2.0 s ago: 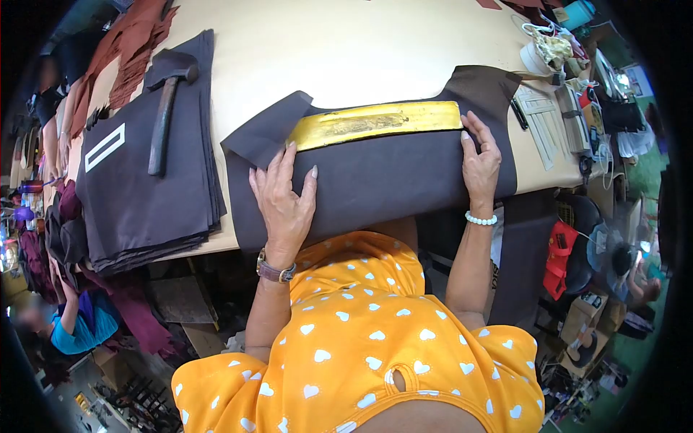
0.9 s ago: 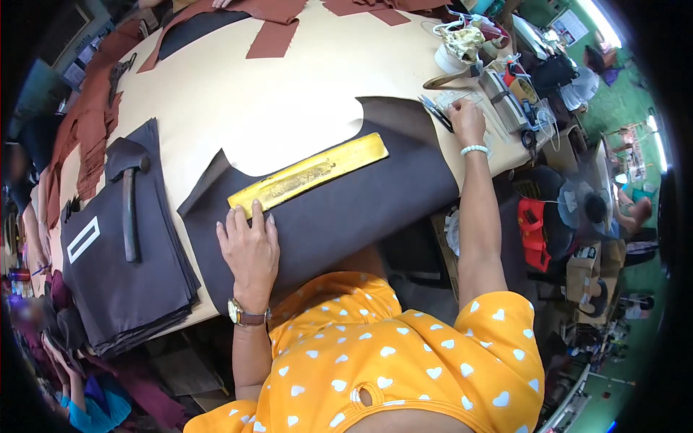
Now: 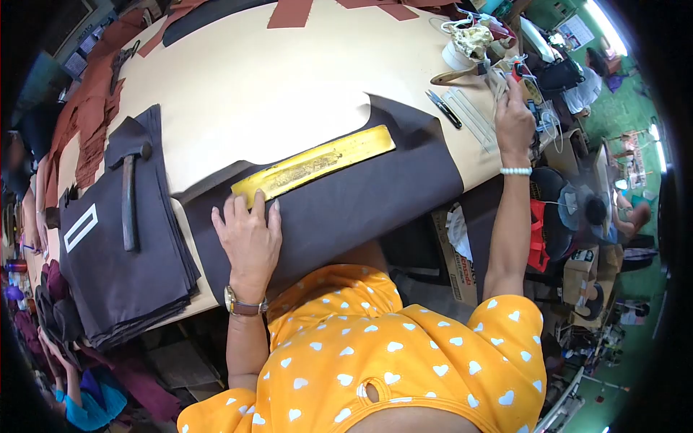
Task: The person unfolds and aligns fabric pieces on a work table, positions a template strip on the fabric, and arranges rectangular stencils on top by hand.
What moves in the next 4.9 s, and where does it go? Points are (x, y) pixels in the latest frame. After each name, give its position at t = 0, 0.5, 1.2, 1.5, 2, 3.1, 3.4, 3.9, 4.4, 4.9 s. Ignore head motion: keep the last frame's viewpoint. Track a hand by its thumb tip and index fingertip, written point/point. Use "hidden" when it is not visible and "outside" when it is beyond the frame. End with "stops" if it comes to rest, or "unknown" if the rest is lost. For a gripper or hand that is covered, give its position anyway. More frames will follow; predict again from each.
bunch of white slotted stencils: (499, 87) (254, 189) (238, 245) (226, 235) (237, 239) (317, 191) (307, 185) (276, 215) (287, 216) (299, 214)
left hand: (275, 205)/(259, 186) (276, 200)/(284, 178) (258, 263)/(280, 240) (236, 228)/(250, 208) (206, 221)/(232, 204) (323, 221)/(298, 160) (306, 213)/(290, 161) (276, 202)/(275, 184) (287, 206)/(292, 195) (289, 200)/(302, 183)
right hand: (503, 93)/(505, 75) (323, 204)/(320, 178) (340, 72)/(332, 66) (364, 125)/(358, 112) (342, 180)/(337, 192) (352, 175)/(342, 156) (473, 112)/(487, 104) (487, 132)/(495, 129) (484, 139)/(491, 135) (499, 138)/(506, 130)

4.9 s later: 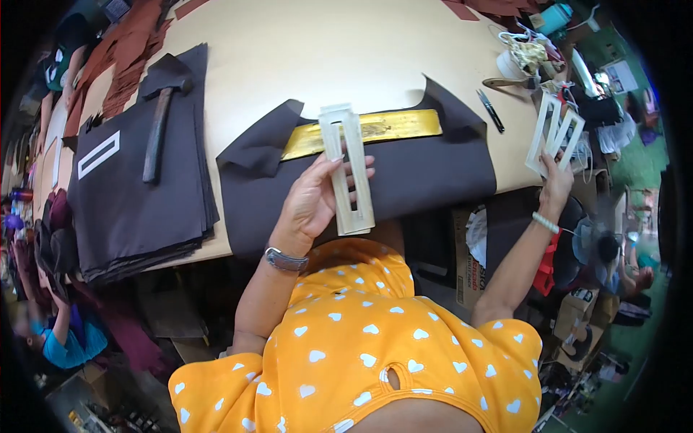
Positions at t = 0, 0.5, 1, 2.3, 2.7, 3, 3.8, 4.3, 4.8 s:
yellow template strip: (364, 128) (364, 128) (364, 128) (364, 128) (364, 128) (364, 128) (353, 131) (350, 131) (358, 130)
white rectangular slotted stencil: (568, 139) (376, 140) (347, 142) (398, 133) (398, 133) (398, 133) (366, 162) stops
bunch of white slotted stencils: (346, 170) (341, 160) (341, 172) (469, 124) (519, 131) (520, 143) stops
left hand: (336, 156)/(350, 144) (332, 161)/(343, 145) (320, 157)/(334, 145) (365, 170)/(354, 136) (320, 189)/(318, 170) (312, 192)/(312, 175) (302, 162)/(298, 130) (313, 170)/(301, 128) (314, 169)/(303, 130)
right hand: (539, 150)/(546, 145) (365, 185)/(368, 175) (391, 164)/(388, 157) (482, 157)/(487, 145) (520, 144)/(529, 142) (424, 165)/(434, 149) (416, 149)/(424, 130) (414, 148)/(423, 130) (416, 148)/(430, 131)

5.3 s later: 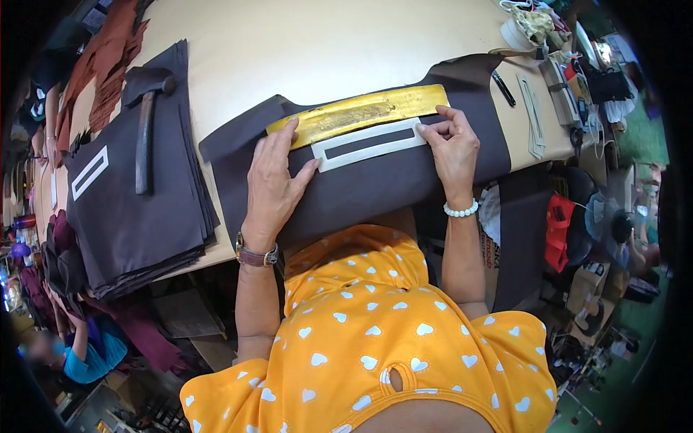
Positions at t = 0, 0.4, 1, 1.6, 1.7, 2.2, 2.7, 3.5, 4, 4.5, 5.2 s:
yellow template strip: (358, 113) (359, 110) (359, 110) (359, 110) (359, 110) (451, 95) (502, 97) stops
dark fabric panel: (366, 182) (366, 182) (366, 182) (366, 182) (377, 187) (371, 177) (360, 175) (116, 206) (123, 204) (129, 198) (130, 194)
white rectangular slotted stencil: (369, 143) (358, 144) (367, 140) (92, 174) stops
left hand: (313, 162)/(298, 119) (313, 179)/(327, 161) (295, 189)/(326, 162) (285, 201)/(311, 169) (278, 199)/(296, 168) (263, 169)/(234, 155) (256, 177)/(237, 158) (44, 212)/(30, 203) (71, 186)/(54, 188) (108, 150)/(93, 151) unknown
right hand: (422, 127)/(435, 113) (377, 148)/(381, 132) (429, 142)/(429, 116) (446, 154)/(451, 128) (460, 135)/(468, 112) (451, 110)/(458, 100) (487, 113)/(494, 119) (159, 113)/(145, 80) (162, 113)/(154, 81) (167, 89)/(158, 63) (164, 91)/(163, 61)

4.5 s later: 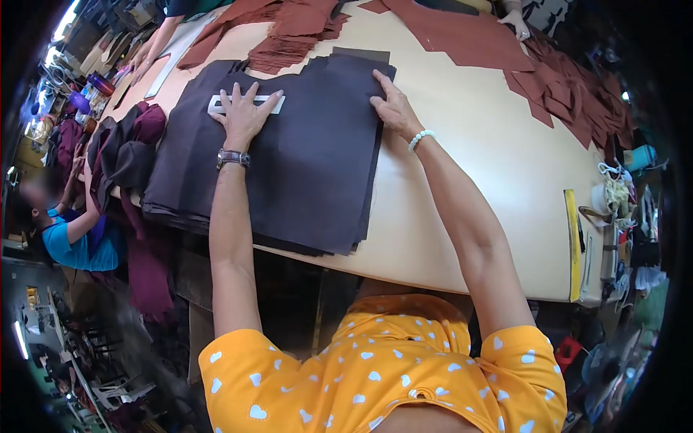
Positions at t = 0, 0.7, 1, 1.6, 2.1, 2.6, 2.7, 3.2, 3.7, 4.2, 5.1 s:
dark fabric panel: hidden hidden hidden hidden hidden (544, 359) (544, 359) (548, 338) (543, 357) (547, 359) (555, 353)
hammer: hidden hidden (400, 114) (306, 142) (340, 120) stops
right hand: (377, 99)/(376, 70) (368, 97)/(377, 71) (428, 101)/(428, 89) (339, 101)/(335, 87) (478, 187)/(484, 169) (526, 335)/(541, 331) (528, 335)/(541, 331) (540, 337)/(539, 337) (565, 361)/(565, 360) (547, 326)/(546, 332) (556, 344)/(554, 342)

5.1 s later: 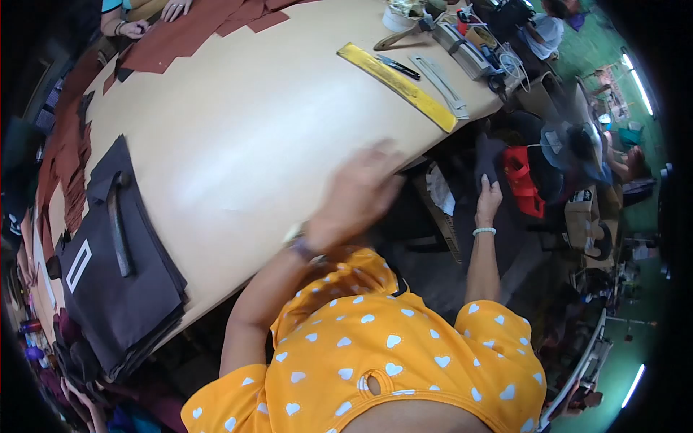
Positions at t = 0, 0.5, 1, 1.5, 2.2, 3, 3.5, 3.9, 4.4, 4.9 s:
dark fabric panel: (493, 184) (505, 207) (493, 226) (565, 274) (561, 206) (511, 160) (279, 127) (184, 44) (198, 81) (241, 143)
left hand: (393, 182)/(397, 159) (453, 198)/(467, 185) (465, 224)/(484, 210) (483, 260)/(494, 236) (533, 168)/(536, 143) outside (135, 121)/(134, 113) (56, 79)/(54, 73) (118, 223)/(117, 186) (210, 254)/(200, 235)
right hand: (486, 176)/(483, 174) (493, 194)/(488, 188) (532, 274)/(528, 266) (595, 271)/(594, 267) (546, 189)/(527, 174) (522, 155)/(503, 136) (355, 29)/(354, 29) outside (382, 48)/(379, 41) (408, 97)/(404, 88)

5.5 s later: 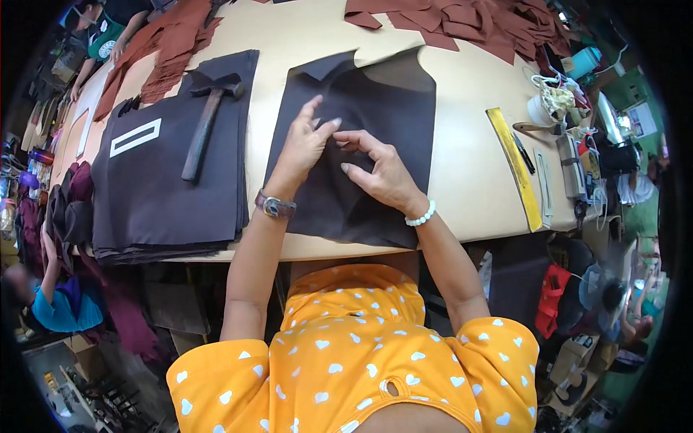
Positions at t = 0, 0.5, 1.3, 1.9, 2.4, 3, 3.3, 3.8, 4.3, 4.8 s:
dark fabric panel: (357, 152) (352, 148) (374, 153) (372, 157) (373, 156) (376, 154) (384, 147) stops
left hand: (333, 124)/(321, 98) (307, 152)/(311, 128) (325, 173)/(328, 141) (322, 176)/(326, 143) (319, 175)/(324, 145) (433, 198)/(429, 171) (449, 223)/(437, 173) (447, 223)/(438, 172) (450, 164)/(437, 151) (430, 93)/(420, 79)
right hand: (352, 162)/(346, 135) (405, 129)/(420, 109) (416, 131)/(451, 109) (412, 133)/(449, 111) (411, 133)/(449, 111) (412, 134)/(448, 112) (458, 166)/(468, 143) (456, 154)/(452, 130) (437, 98)/(445, 77) (523, 150)/(529, 144)

